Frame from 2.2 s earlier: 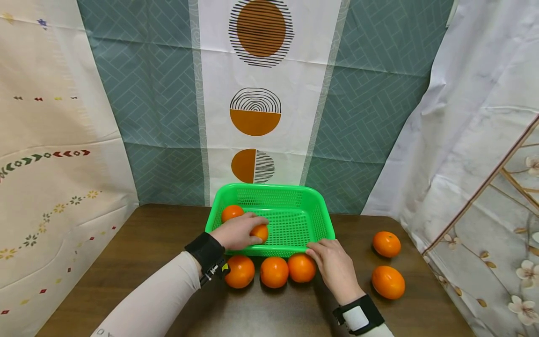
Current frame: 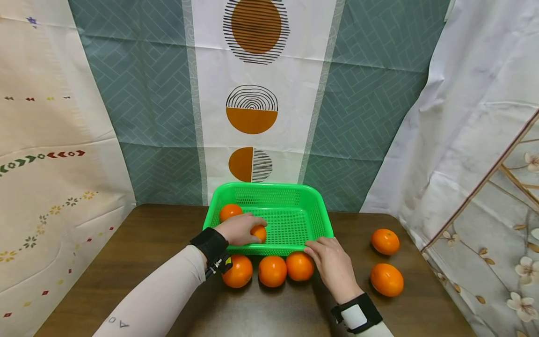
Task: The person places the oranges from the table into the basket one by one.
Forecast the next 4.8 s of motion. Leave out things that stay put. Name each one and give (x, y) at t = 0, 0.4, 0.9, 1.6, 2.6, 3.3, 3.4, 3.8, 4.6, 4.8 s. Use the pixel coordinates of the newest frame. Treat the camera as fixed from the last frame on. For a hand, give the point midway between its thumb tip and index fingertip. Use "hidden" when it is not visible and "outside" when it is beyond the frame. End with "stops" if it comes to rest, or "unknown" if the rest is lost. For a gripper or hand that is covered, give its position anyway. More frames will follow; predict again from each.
left hand: (261, 234) (261, 236) (262, 236) (261, 235) (256, 221) (253, 236) (253, 240) (250, 252) (247, 268) (247, 271)

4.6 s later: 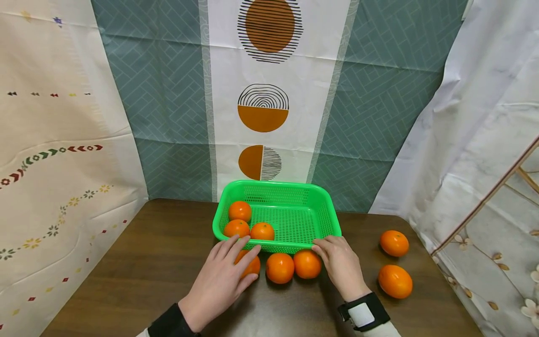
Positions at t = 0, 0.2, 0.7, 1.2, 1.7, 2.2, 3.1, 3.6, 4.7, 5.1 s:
orange: (247, 267) (247, 267) (247, 267) (247, 267) (247, 267) (246, 267) (246, 267) (247, 268) (249, 261) (250, 251)
left hand: (256, 263) (255, 266) (254, 270) (254, 275) (253, 275) (252, 272) (251, 274) (251, 276) (253, 268) (254, 260)

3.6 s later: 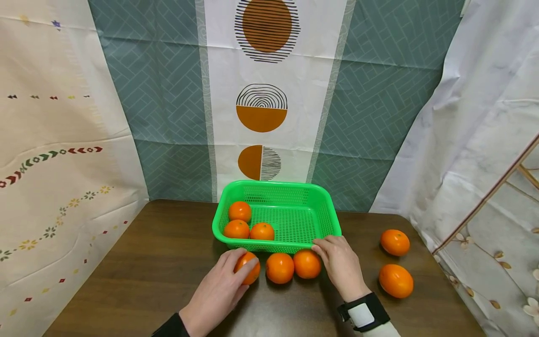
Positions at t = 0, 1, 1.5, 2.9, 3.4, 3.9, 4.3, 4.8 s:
orange: (246, 268) (248, 261) (249, 251) (254, 223) (255, 215) (256, 208) (258, 205) (259, 204)
left hand: (251, 276) (252, 268) (252, 260) (257, 231) (258, 222) (261, 214) (262, 209) (263, 206)

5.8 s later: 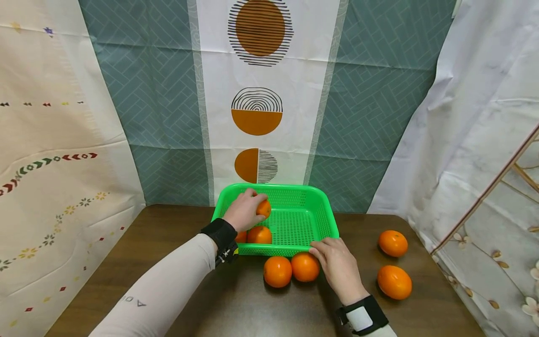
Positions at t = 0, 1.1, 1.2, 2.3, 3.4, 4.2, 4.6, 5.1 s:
left hand: (264, 208) (267, 213) (267, 214) (267, 215) (267, 213) (261, 211) (252, 215) (246, 226)

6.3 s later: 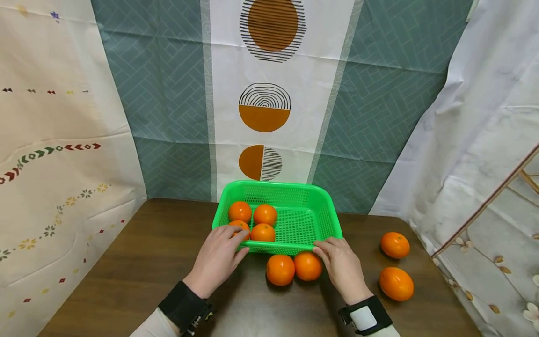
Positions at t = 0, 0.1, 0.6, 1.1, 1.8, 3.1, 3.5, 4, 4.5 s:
right hand: (311, 248) (311, 248) (311, 248) (311, 248) (312, 248) (329, 250) (339, 254) (352, 258) (364, 266)

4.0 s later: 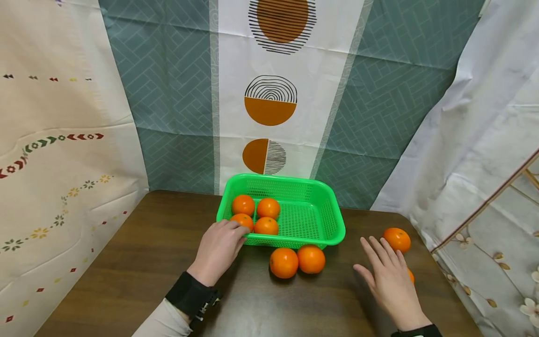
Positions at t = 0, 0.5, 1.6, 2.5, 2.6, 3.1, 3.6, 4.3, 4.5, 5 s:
orange: (404, 277) (404, 277) (404, 277) (395, 277) (395, 277) (392, 276) (388, 268) (375, 252) (373, 249) (365, 238)
right hand: (355, 253) (368, 261) (383, 273) (384, 274) (384, 275) (381, 274) (375, 266) (362, 252) (360, 249) (353, 238)

